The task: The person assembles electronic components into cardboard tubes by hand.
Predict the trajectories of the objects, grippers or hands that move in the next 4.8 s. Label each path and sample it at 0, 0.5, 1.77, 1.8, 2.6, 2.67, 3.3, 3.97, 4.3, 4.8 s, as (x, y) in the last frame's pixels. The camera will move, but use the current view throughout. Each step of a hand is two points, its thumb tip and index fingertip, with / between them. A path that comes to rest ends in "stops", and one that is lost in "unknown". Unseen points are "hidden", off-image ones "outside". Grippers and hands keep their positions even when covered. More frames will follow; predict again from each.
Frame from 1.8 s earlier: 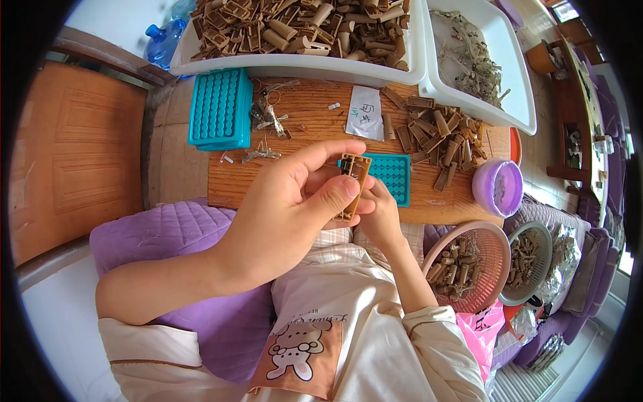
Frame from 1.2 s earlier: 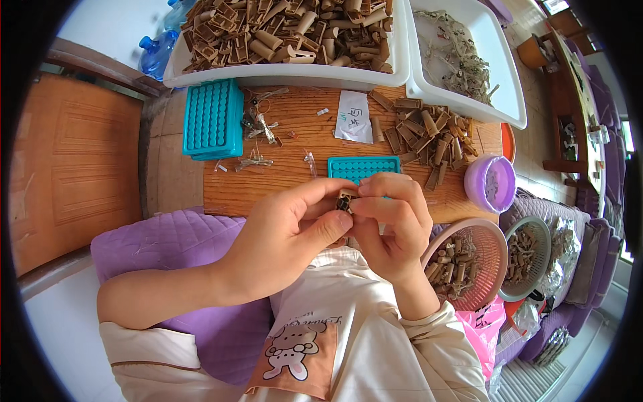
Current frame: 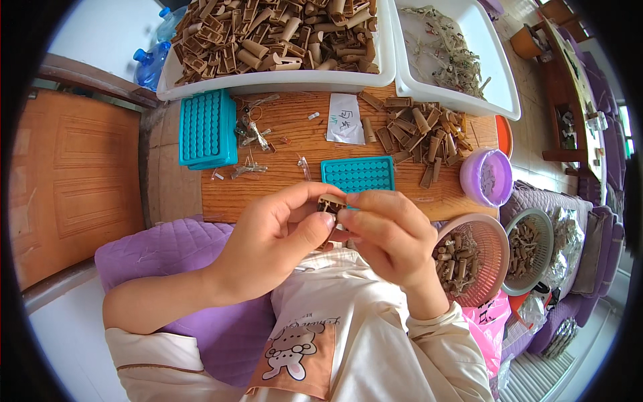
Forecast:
brown half-tube shell with circuit: (331, 209) (345, 309) (353, 307) (354, 306) (353, 279) (352, 282) (351, 276) (336, 228) stops
empty teal plastic tray: (358, 176) (352, 183) (200, 125) (201, 125) (196, 126) (196, 126) (206, 128) stops
left hand: (333, 223)/(340, 192) (343, 319)/(353, 310) (349, 318)/(359, 311) (348, 319)/(359, 310) (348, 290)/(361, 278) (346, 291)/(360, 280) (346, 289)/(361, 275) (335, 245)/(349, 228) (334, 228)/(343, 212) (334, 239)/(341, 210)
right hand: (350, 229)/(354, 211) (375, 208)/(353, 160) (208, 147)/(207, 115) (209, 147)/(207, 115) (393, 167)/(389, 155) (357, 171)/(352, 154) (220, 172)/(205, 142) (381, 160)/(378, 149) (391, 166)/(389, 158) (340, 227)/(349, 222)

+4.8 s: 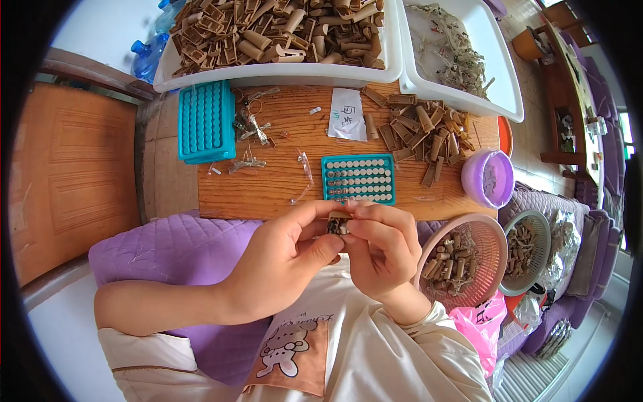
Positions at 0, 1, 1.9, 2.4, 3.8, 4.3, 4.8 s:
brown half-tube shell with circuit: (339, 224) (344, 259) (347, 247) (343, 244) (340, 273) (322, 209) (319, 183)
brown half-tube cover: (429, 174) (429, 174) (429, 174) (429, 174) (430, 171) (425, 180) (336, 202)
left hand: (338, 240)/(344, 209) (337, 272)/(343, 251) (348, 261)/(355, 245) (343, 257)/(347, 230) (339, 282)/(351, 271) (314, 199)/(332, 180) (316, 198)/(322, 152)
right hand: (343, 227)/(354, 223) (354, 261)/(368, 247) (398, 177)/(399, 173) (350, 249)/(361, 247) (424, 174)/(442, 176) (437, 182)/(444, 155) (331, 226)/(345, 200)

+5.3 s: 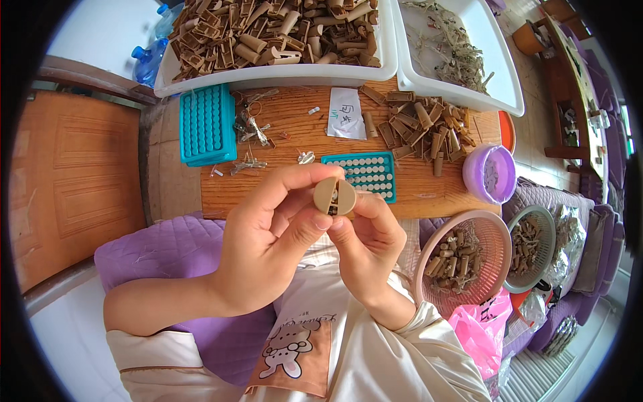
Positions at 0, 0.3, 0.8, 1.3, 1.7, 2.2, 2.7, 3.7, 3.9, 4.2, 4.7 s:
brown half-tube shell with circuit: (325, 196) (325, 196) (341, 232) (334, 233) (308, 211) (349, 261) (348, 240) (320, 219) (320, 223) (344, 237) hidden
brown half-tube cover: (346, 197) (346, 197) (350, 225) (347, 230) (320, 214) (369, 265) (363, 244) (326, 222) (326, 226) (353, 243) hidden
left hand: (327, 219)/(331, 170) (326, 219)/(330, 172) (364, 267)/(353, 214) (358, 256)/(346, 221) (297, 183)/(324, 189) (360, 272)/(356, 269) (350, 238)/(361, 230) (317, 195)/(336, 211) (317, 198)/(334, 214) (343, 215)/(355, 229) (264, 49)/(281, 40)
right hand: (323, 221)/(336, 198) (322, 219)/(336, 196) (290, 249)/(293, 237) (295, 252)/(302, 236) (478, 193)/(474, 177) (490, 164)/(489, 157) (496, 176)/(496, 165) (339, 204)/(342, 203) (339, 207)/(341, 208) (363, 227)/(351, 214) (481, 247)/(476, 237)

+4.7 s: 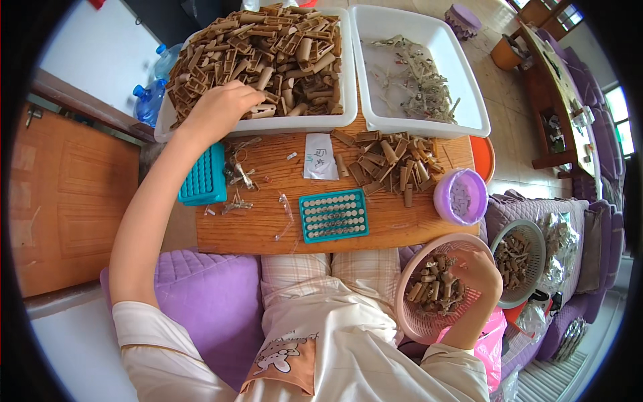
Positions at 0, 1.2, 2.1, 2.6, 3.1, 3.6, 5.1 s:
brown half-tube shell: hidden (250, 95) (264, 226) (263, 244) (274, 243) (268, 215) (273, 223)
small circuit with bundled wire: hidden hidden (305, 214) (300, 238) (290, 252) (271, 220) (269, 219)
left hand: (246, 104)/(260, 96) (251, 100)/(251, 86) (280, 220)/(303, 225) (298, 262)/(292, 237) (286, 278)/(284, 224) (273, 239)/(280, 202) (272, 226)/(280, 195)
right hand: (459, 268)/(453, 259) (386, 105)/(378, 100) (313, 219)/(309, 199) (309, 256)/(305, 234) (294, 262)/(305, 251) (295, 250)/(281, 229) (301, 234)/(304, 196)

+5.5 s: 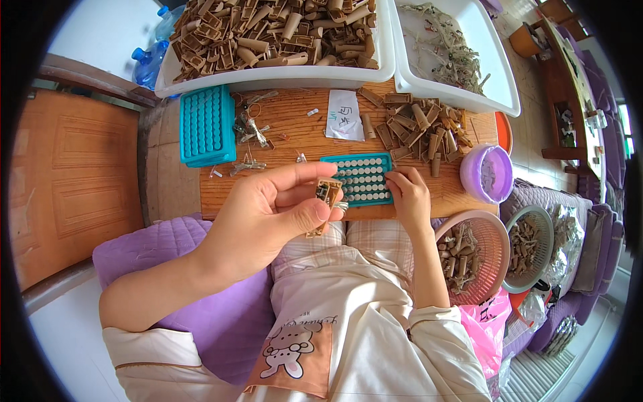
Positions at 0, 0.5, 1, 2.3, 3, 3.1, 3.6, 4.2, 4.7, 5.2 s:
brown half-tube shell: (323, 203) (328, 213) (323, 218) (334, 218) (327, 223) (329, 221) (336, 230) (336, 234) (333, 238) (331, 220)
small circuit with bundled wire: (323, 192) (326, 202) (322, 208) (331, 218) (321, 222) (322, 219) (331, 230) (335, 236) (326, 239) (326, 223)
left hand: (328, 207)/(331, 171) (335, 215)/(338, 186) (322, 221)/(337, 200) (330, 232)/(342, 204) (323, 239)/(340, 225) (328, 234)/(343, 219) (333, 243)/(345, 223) (328, 249)/(340, 221) (324, 254)/(343, 234) (333, 234)/(347, 212)
right hand: (393, 182)/(392, 175) (390, 189)/(395, 181) (345, 232)/(346, 215) (343, 226)/(354, 219) (393, 193)/(400, 181) (390, 198)/(392, 189) (374, 218)/(381, 207) (345, 249)/(349, 230) (455, 263)/(394, 171) (456, 238)/(387, 179)

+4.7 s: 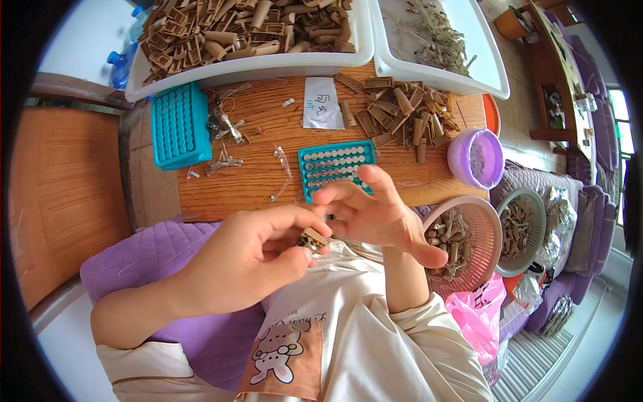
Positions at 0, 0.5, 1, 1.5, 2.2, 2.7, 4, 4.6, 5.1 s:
brown half-tube shell: (311, 241) (307, 223) (295, 208) (283, 179) (283, 183) (281, 179) (293, 227) (307, 225) (315, 268)
small circuit with bundled wire: (304, 242) (302, 226) (293, 196) (281, 175) (296, 193) hidden hidden hidden hidden
brown half-tube cover: hidden hidden (390, 143) (360, 167) (309, 182) (304, 179) (301, 216) (313, 213) (314, 260)
left hand: (304, 259)/(323, 236) (310, 238)/(325, 212) (294, 201)/(308, 177) (270, 181)/(283, 141) (285, 213)/(282, 150) (283, 212)/(278, 147) (284, 249)/(326, 219) (323, 268)/(297, 188) (313, 292)/(270, 267)
right hand: (447, 258)/(375, 165) (447, 232)/(368, 172) (396, 148)/(395, 140) (374, 187)/(369, 166) (298, 212)/(308, 176) (288, 211)/(303, 181) (272, 259)/(295, 234) (301, 236)/(327, 206) (317, 255)/(330, 230)

